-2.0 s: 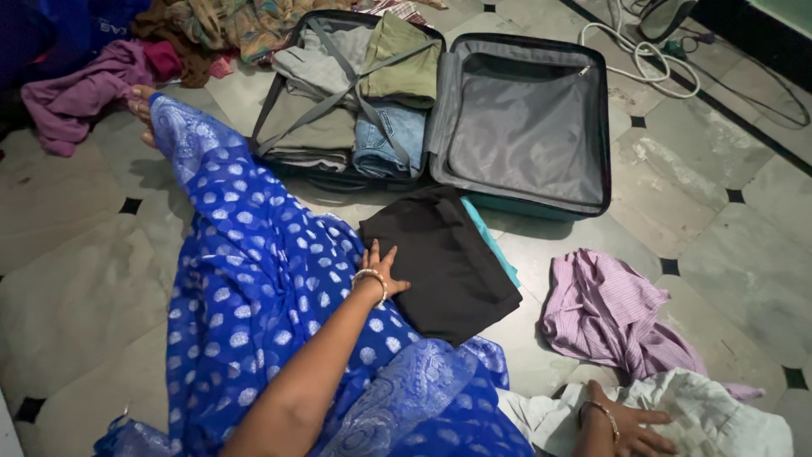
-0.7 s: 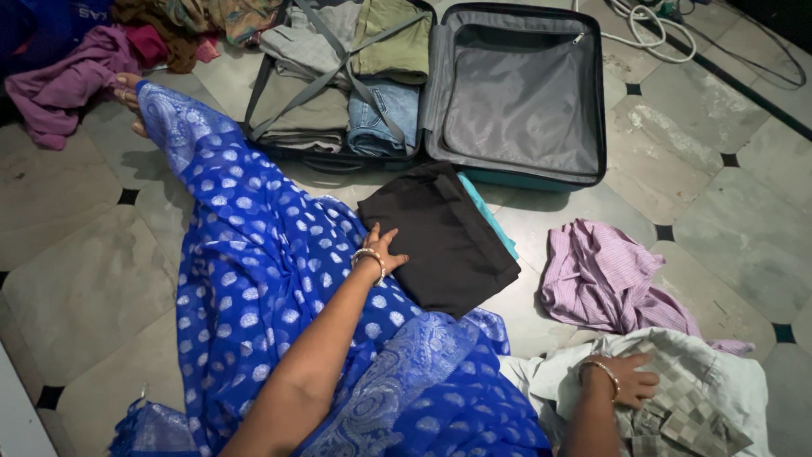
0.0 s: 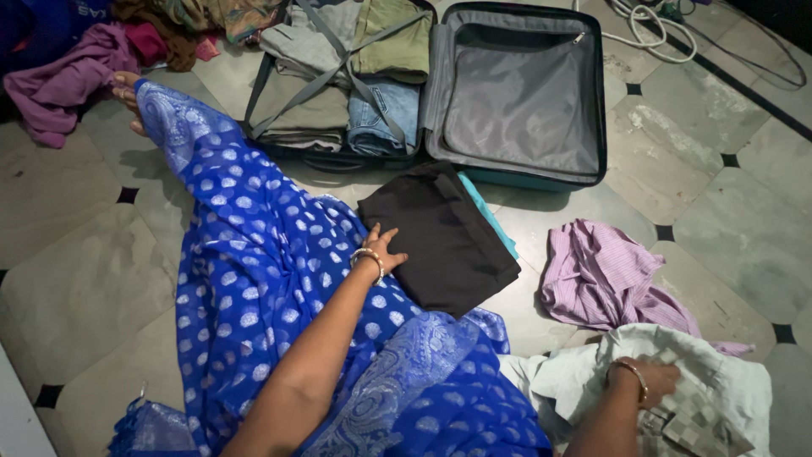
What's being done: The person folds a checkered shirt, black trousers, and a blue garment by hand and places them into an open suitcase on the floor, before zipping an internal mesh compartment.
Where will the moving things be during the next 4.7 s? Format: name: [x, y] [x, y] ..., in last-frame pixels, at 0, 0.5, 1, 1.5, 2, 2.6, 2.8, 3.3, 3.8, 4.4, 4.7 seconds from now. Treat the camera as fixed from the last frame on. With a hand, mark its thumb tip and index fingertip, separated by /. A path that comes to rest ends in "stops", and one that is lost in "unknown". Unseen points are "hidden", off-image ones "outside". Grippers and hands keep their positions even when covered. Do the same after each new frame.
grey and cream checkered shirt: [685, 419] [694, 401] [660, 319] [563, 285] [497, 291] [449, 309] [430, 303] [357, 308] [328, 287] [323, 249] [327, 246]
left hand: [407, 259]/[395, 228] [404, 259]/[396, 230] [485, 275]/[486, 254] [501, 280]/[503, 277] [433, 255]/[464, 255] [387, 276]/[422, 265] [356, 278]/[392, 264] [284, 309]/[302, 289] [277, 301]/[302, 273] [305, 315]/[334, 276] [306, 339]/[337, 281]
right hand: [630, 362]/[670, 373] [702, 367]/[733, 368] [693, 290]/[695, 298] [568, 278]/[569, 249] [531, 279]/[517, 226] [486, 288]/[457, 233] [478, 278]/[448, 221] [412, 261]/[381, 215] [403, 256]/[414, 203] [317, 364]/[325, 280] [320, 366]/[335, 279]

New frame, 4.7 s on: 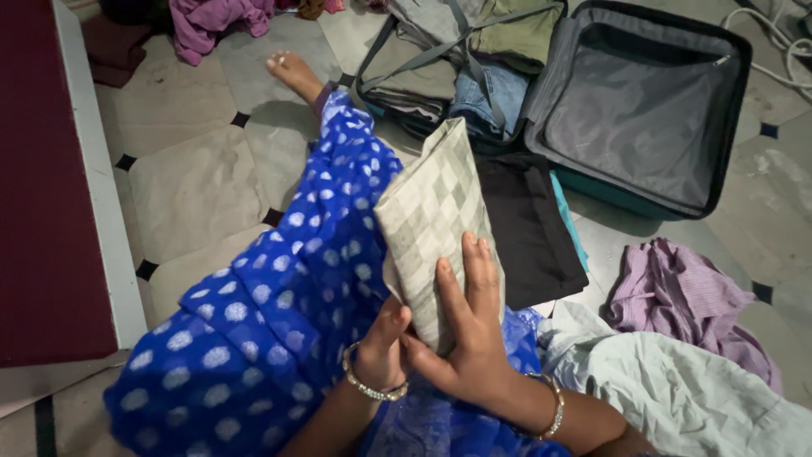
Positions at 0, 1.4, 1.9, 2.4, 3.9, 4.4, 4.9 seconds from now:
grey and cream checkered shirt: [438, 226] [485, 251] [406, 187] [307, 91] [343, 146] stops
open teal suitcase: [546, 79] [546, 79] [546, 79] [546, 79] [546, 79] [521, 32] [529, 22]
left hand: [399, 309]/[429, 261] [526, 440]/[480, 315] [458, 332]/[407, 214] [333, 128]/[309, 90] [285, 148]/[250, 129] [328, 174]/[310, 162] [329, 182]/[311, 166]
right hand: [407, 337]/[443, 259] [519, 416]/[519, 352] [454, 285]/[444, 231] [332, 127]/[323, 94] [430, 104]/[431, 103] [446, 85]/[472, 108] [442, 82]/[487, 87]

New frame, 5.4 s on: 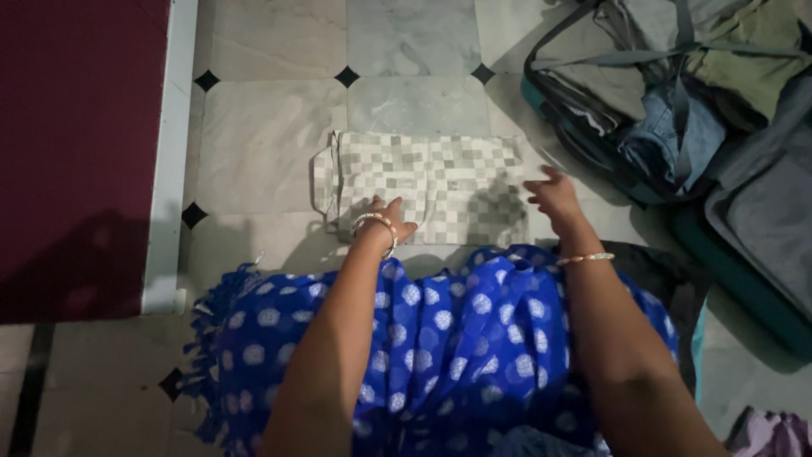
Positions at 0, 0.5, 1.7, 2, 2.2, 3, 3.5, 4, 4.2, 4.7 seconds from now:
grey and cream checkered shirt: [425, 188] [427, 186] [433, 193] [432, 193] [432, 192] [427, 191] [437, 200] [437, 198] [432, 190] [420, 204]
left hand: [416, 226]/[397, 196] [381, 235]/[361, 214] [389, 226]/[358, 192] [388, 223]/[356, 191] [423, 209]/[406, 176] [388, 194]/[354, 177] [438, 230]/[445, 197] [403, 187]/[383, 163] [398, 184]/[374, 158] [396, 204]/[366, 177]
right hand: [527, 185]/[548, 168] [476, 235]/[474, 213] [459, 247]/[468, 201] [457, 247]/[466, 201] [447, 230]/[458, 191] [490, 196]/[526, 180] [432, 221]/[441, 189] [482, 199]/[514, 175] [498, 196]/[541, 170] [519, 200]/[540, 179]

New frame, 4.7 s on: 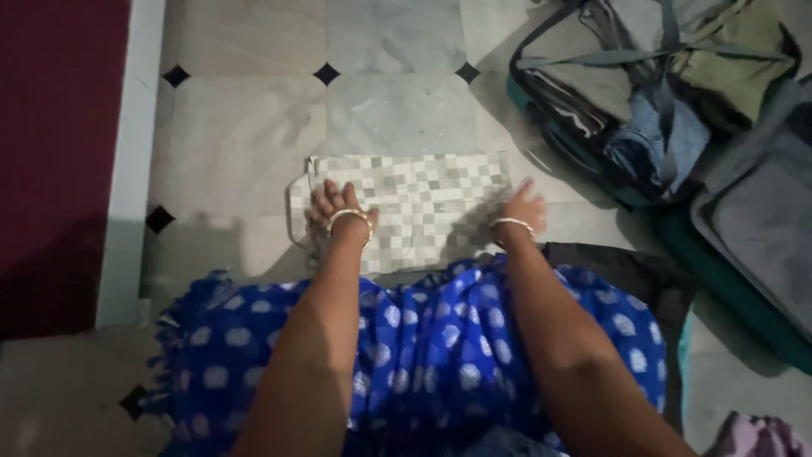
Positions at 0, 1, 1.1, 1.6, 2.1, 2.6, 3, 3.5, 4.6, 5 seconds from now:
grey and cream checkered shirt: [406, 212] [414, 220] [415, 218] [421, 225] [416, 223] [414, 212] [407, 222] [421, 221] stops
left hand: [380, 212]/[350, 184] [367, 190]/[344, 165] [370, 187]/[345, 163] [417, 205]/[409, 177] [364, 188]/[337, 167] [422, 226]/[414, 192] [366, 198]/[338, 184] [443, 265]/[430, 224] [330, 190]/[312, 198] [338, 191]/[313, 201]
right hand: [508, 208]/[530, 187] [485, 185]/[518, 167] [495, 179]/[533, 169] [422, 204]/[433, 174] [503, 185]/[539, 171] [406, 218]/[427, 189] [482, 202]/[520, 198] [446, 230]/[476, 214] [504, 199]/[514, 199] [499, 211]/[513, 198]

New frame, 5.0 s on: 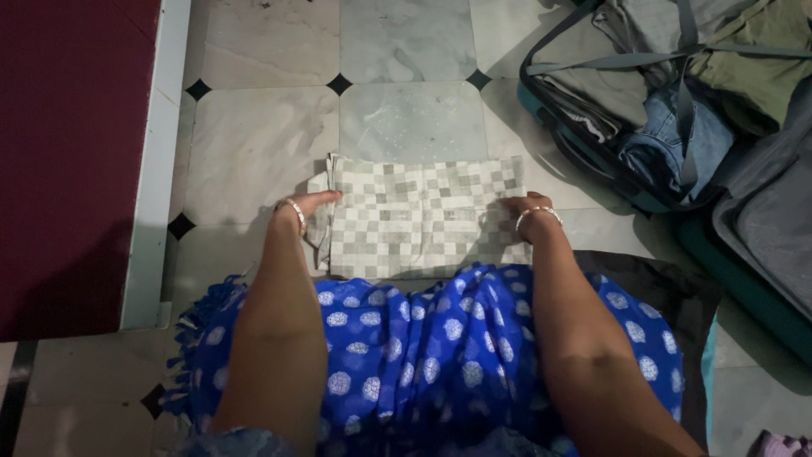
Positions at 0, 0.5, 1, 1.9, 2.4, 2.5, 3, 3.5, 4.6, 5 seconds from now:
grey and cream checkered shirt: [424, 218] [426, 219] [426, 125] [431, 254] [435, 252] [435, 253] [439, 213] stops
left hand: [340, 192]/[315, 202] [345, 209]/[329, 186] [325, 138]/[300, 118] [329, 295]/[350, 294] [335, 259]/[331, 265] [346, 260]/[328, 260] [332, 183]/[316, 154] [337, 240]/[315, 202] [429, 229]/[410, 194] [424, 233]/[408, 200]
right hand: [503, 213]/[518, 199] [513, 212]/[520, 211] [535, 137]/[537, 124] [535, 240]/[517, 229] [512, 228]/[508, 207] [511, 233]/[501, 213] [525, 215]/[544, 186] [529, 230]/[558, 184] [442, 231]/[467, 200] [500, 215]/[546, 208]

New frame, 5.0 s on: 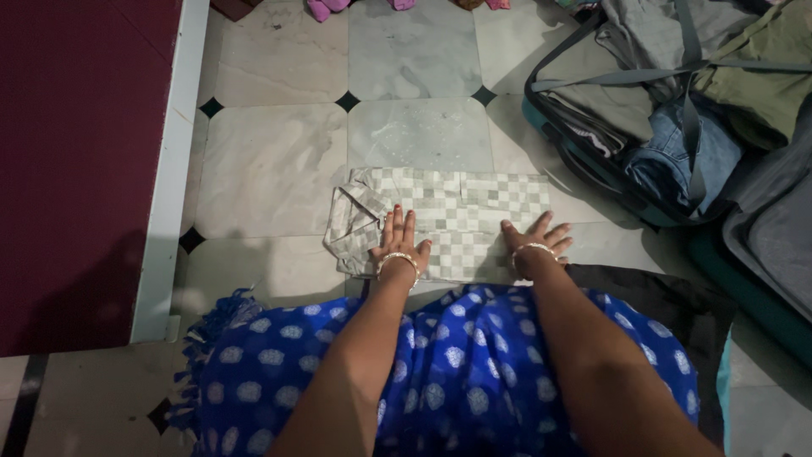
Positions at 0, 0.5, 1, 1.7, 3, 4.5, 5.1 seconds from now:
left hand: [428, 243]/[411, 211] [432, 236]/[432, 202] [424, 220]/[410, 188] [442, 272]/[436, 230] [376, 255]/[372, 269] [417, 287]/[404, 227] [424, 296]/[409, 235]
right hand: [504, 224]/[551, 214] [437, 221]/[449, 189] [489, 200]/[514, 175] [428, 253]/[464, 231] [517, 230]/[543, 225] [519, 244]/[533, 240] [538, 204]/[545, 181]

